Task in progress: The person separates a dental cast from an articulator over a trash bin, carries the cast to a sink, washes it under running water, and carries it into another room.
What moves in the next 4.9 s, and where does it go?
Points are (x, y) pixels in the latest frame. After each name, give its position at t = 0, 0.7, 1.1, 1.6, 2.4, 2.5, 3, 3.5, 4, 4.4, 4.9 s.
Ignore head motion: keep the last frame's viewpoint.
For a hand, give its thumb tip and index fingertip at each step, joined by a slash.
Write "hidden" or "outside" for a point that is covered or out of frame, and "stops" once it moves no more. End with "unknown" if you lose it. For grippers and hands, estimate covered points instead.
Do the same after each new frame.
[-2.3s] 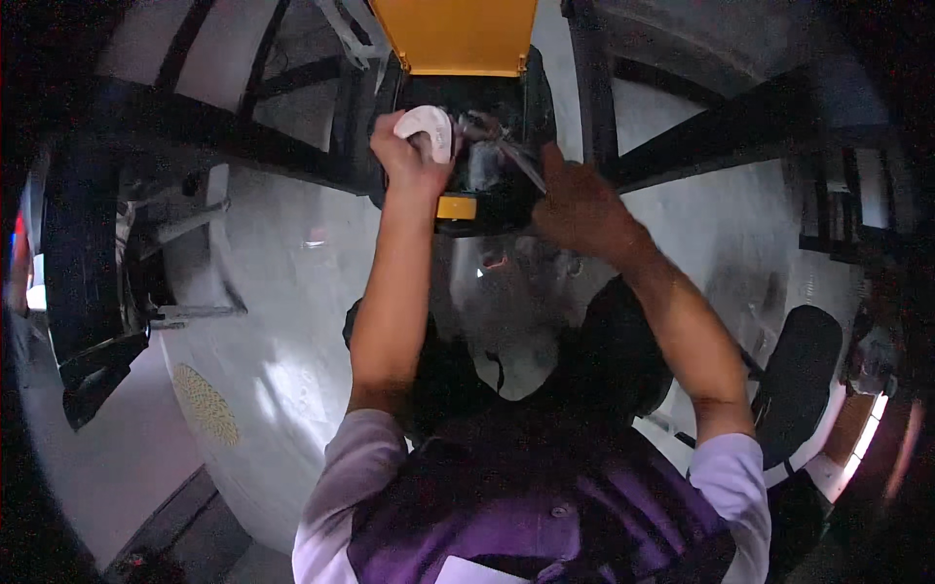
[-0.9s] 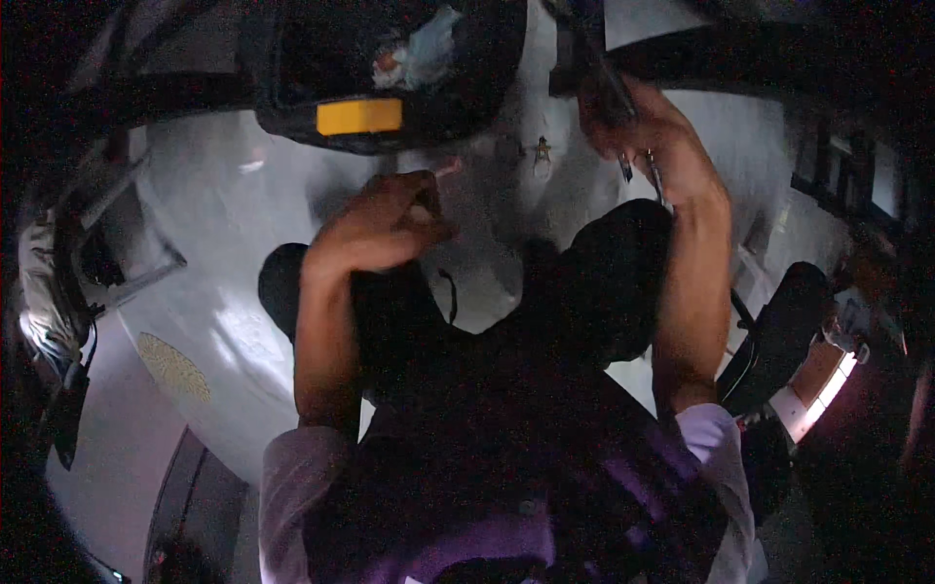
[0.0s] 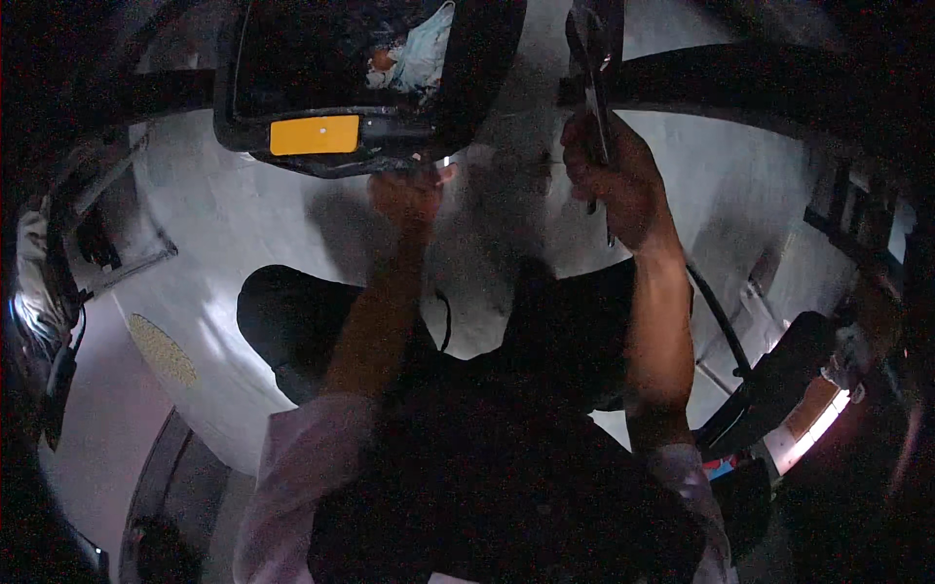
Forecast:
brass and white articulator half with hinge pin: hidden hidden hidden (313, 24) (346, 28) (361, 15) (202, 76) hidden (848, 103) (865, 123) (747, 25)
metal plaster nippers: (599, 102) (606, 129) (646, 148) (659, 38) outside (469, 24) (842, 313) (891, 418) hidden hidden hidden
left hand: (441, 159)/(405, 154) (520, 175)/(503, 167) (488, 211)/(476, 214) outside/(276, 56) outside/(294, 41) outside/(295, 41) (131, 59)/(164, 67) unknown
right hand: (569, 156)/(567, 129) (580, 178)/(575, 142) (632, 196)/(619, 157) (538, 128)/(542, 82) (499, 74)/(505, 13) (478, 89)/(501, 67) (781, 381)/(790, 350) (881, 424)/(882, 413) unknown

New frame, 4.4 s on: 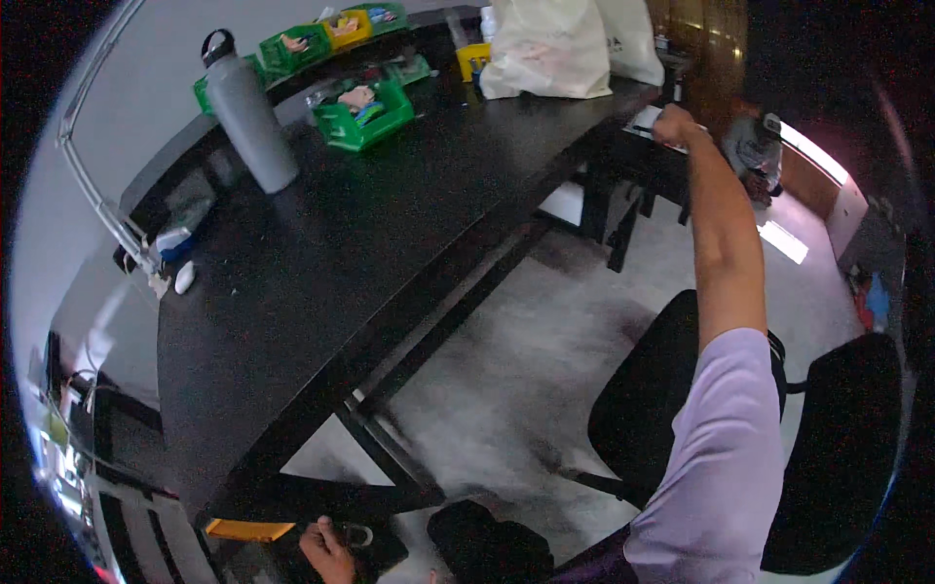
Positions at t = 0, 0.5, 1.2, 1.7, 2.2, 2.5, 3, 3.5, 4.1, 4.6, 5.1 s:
brass and white articulator half with forked frame: (457, 536) (457, 536) (457, 536) (457, 536) (457, 536) (457, 536) (457, 536) (476, 538) outside outside outside
left hand: (323, 514)/(336, 535) (319, 516)/(331, 538) (317, 530)/(314, 535) (327, 504)/(335, 524) (332, 497)/(340, 505) (360, 552)/(360, 557) outside outside/(384, 583) outside outside outside
right hand: (658, 126)/(663, 128) (661, 114)/(661, 117) (680, 112)/(695, 109) unknown

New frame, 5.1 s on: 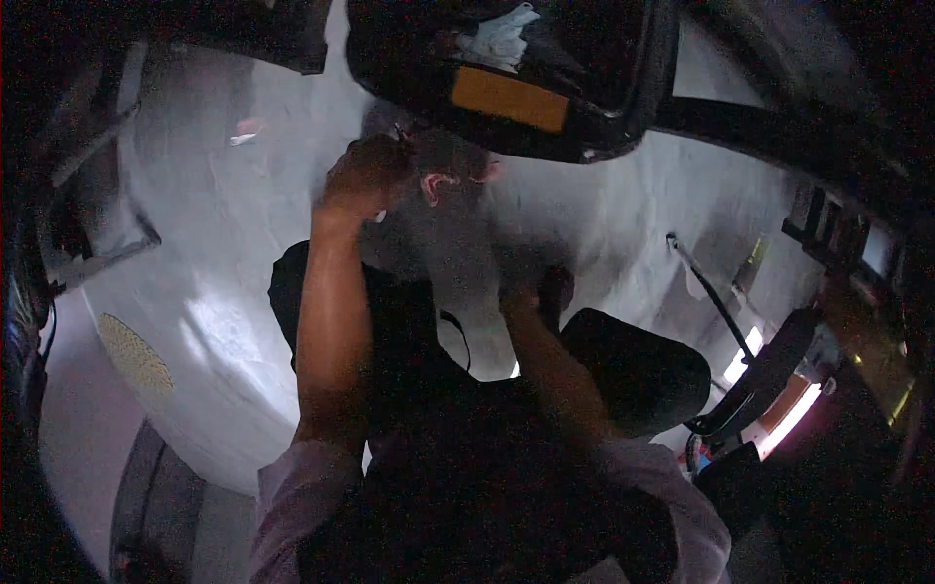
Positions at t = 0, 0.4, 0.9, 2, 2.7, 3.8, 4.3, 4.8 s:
large pink horseshoe dental cast: (434, 184) (434, 184) (434, 184) hidden (487, 189) (575, 198) (568, 195) (569, 212)
small pink partial dental cast: (486, 172) (486, 172) (486, 172) hidden (533, 215) (634, 234) (627, 218) (618, 212)
brass and white articulator half with forked frame: (400, 139) hidden hidden hidden hidden (379, 103) stops
left hand: (390, 170)/(396, 152) (390, 137)/(387, 125) (348, 141)/(348, 131) (387, 132)/(380, 130) (387, 112)/(383, 100) (376, 116)/(373, 116) (380, 119)/(374, 116) (379, 128)/(371, 121)
right hand: (513, 266)/(514, 271) (775, 104)/(776, 95) (522, 222)/(533, 217) (437, 170)/(438, 157) (500, 192)/(509, 172) (584, 201)/(613, 193) (585, 202)/(596, 196) (589, 210)/(603, 205)

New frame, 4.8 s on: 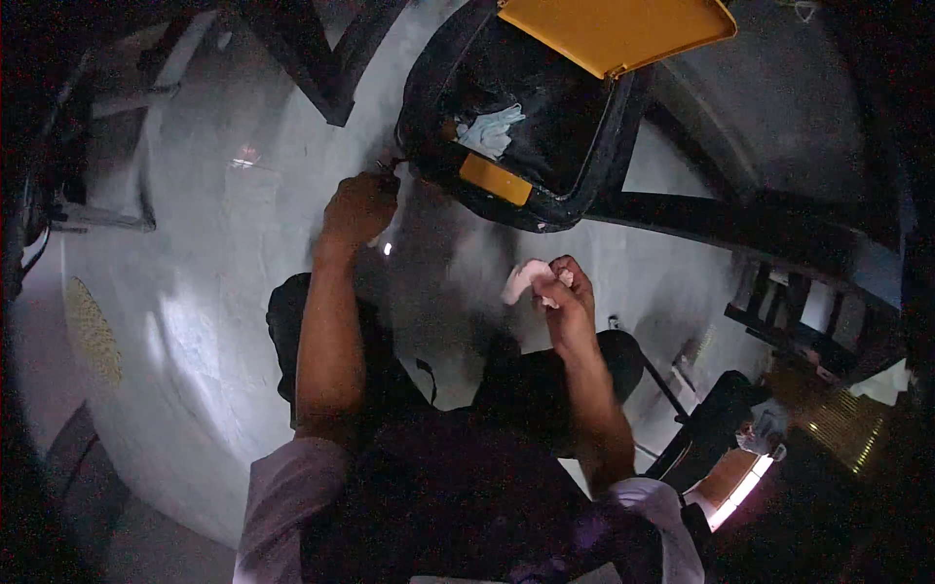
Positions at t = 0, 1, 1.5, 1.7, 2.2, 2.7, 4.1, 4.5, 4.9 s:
large pink horseshoe dental cast: (526, 276) (504, 306) hidden hidden hidden hidden hidden hidden hidden
brass and white articulator half with forked frame: (392, 171) (450, 343) hidden hidden hidden hidden hidden hidden hidden
left hand: (390, 187)/(383, 180) (431, 266)/(436, 274) unknown
right hand: (541, 275)/(552, 273) (495, 321)/(489, 302) unknown

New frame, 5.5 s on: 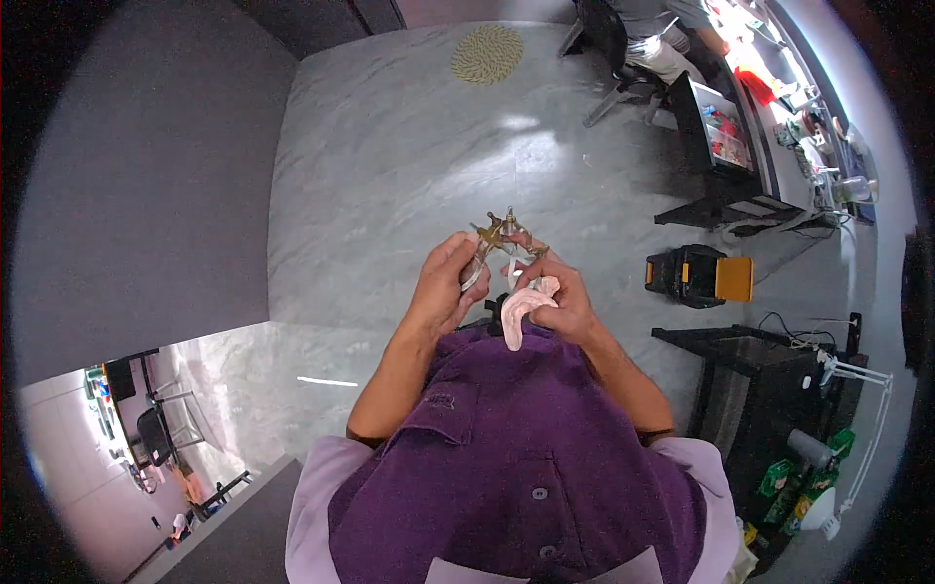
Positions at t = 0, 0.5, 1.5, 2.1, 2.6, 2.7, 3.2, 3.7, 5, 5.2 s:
large pink horseshoe dental cast: (520, 307) (506, 307) (496, 309) (429, 297) (647, 337) (657, 336) (641, 320) stops
small pink partial dental cast: hidden hidden (527, 282) (475, 288) hidden hidden hidden (639, 347) stops
brass and white articulator half with hinge pin: (481, 253) (485, 246) (482, 236) (463, 230) (454, 241) (463, 250) (477, 251) stops
brass and white articulator half with forked frame: (514, 248) (504, 248) (496, 241) (463, 243) (450, 249) (459, 258) (472, 259) (473, 272) (498, 277) (470, 277)
left hand: (471, 233)/(481, 246) (476, 228)/(498, 244) (482, 224)/(487, 212) (467, 204)/(491, 223) (464, 213)/(480, 229) (470, 220)/(484, 236) (492, 222)/(500, 238) (488, 232)/(504, 243) (483, 220)/(513, 239) (472, 216)/(505, 239)
right hand: (533, 307)/(524, 282) (517, 306)/(506, 283) (505, 304)/(500, 278) (448, 296)/(450, 286) (655, 336)/(657, 345) (662, 332)/(666, 341) (643, 322)/(661, 332) (640, 332)/(649, 335) (520, 275)/(509, 271) (490, 272)/(478, 271)

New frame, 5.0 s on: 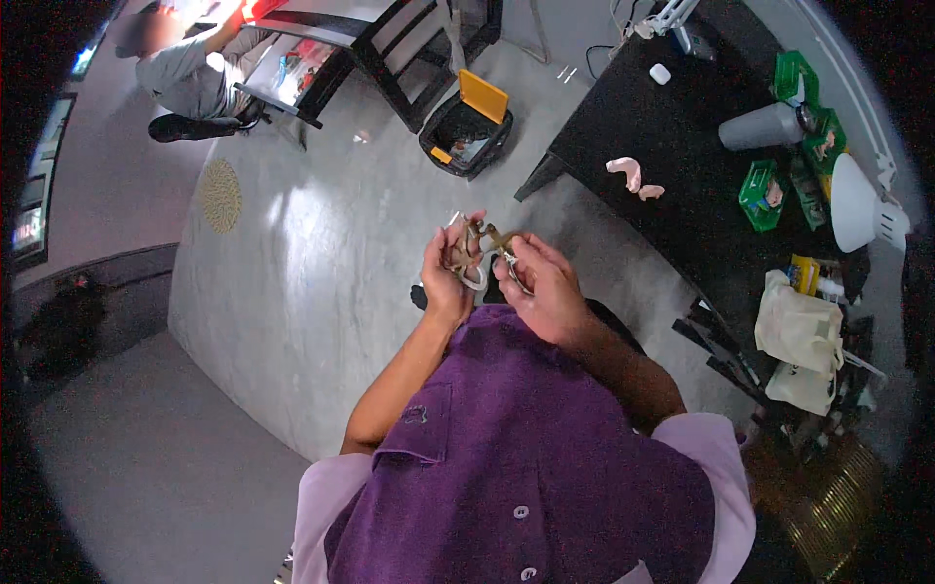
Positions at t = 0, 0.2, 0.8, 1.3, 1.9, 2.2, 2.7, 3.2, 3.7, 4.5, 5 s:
large pink horseshoe dental cast: (627, 169) (627, 169) (627, 169) (627, 169) (627, 169) (627, 169) (627, 169) (627, 169) (632, 162) (496, 193) (421, 195)
small pink partial dental cast: (652, 191) (652, 191) (652, 191) (652, 191) (652, 191) (652, 191) (656, 196) (662, 185) (619, 183) (532, 185) (425, 168)
brass and white articulator half with hinge pin: (467, 255) (462, 260) (466, 278) (468, 294) (439, 289) (424, 298) (423, 293) (426, 301) (415, 308) (416, 305) (429, 309)
brass and white articulator half with forked frame: (505, 255) (486, 280) (487, 303) (492, 315) (443, 301) (430, 308) (428, 304) (431, 312) (423, 316) (424, 313) (440, 310)
left hand: (439, 223)/(478, 211) (426, 229)/(472, 218) (437, 247)/(467, 255) (437, 261)/(466, 267) (388, 258)/(442, 249) (385, 270)/(433, 262) (390, 270)/(428, 259) (390, 278)/(427, 265) (385, 296)/(411, 279) (383, 305)/(409, 279) (400, 323)/(406, 289)
right hand: (521, 234)/(509, 241) (497, 258)/(486, 268) (490, 279)/(475, 294) (490, 286)/(482, 309) (540, 228)/(543, 235) (651, 194)/(661, 171) (663, 184)/(657, 185) (672, 168)/(664, 170) (634, 157)/(642, 162) (505, 193)/(511, 177) (418, 190)/(417, 185)

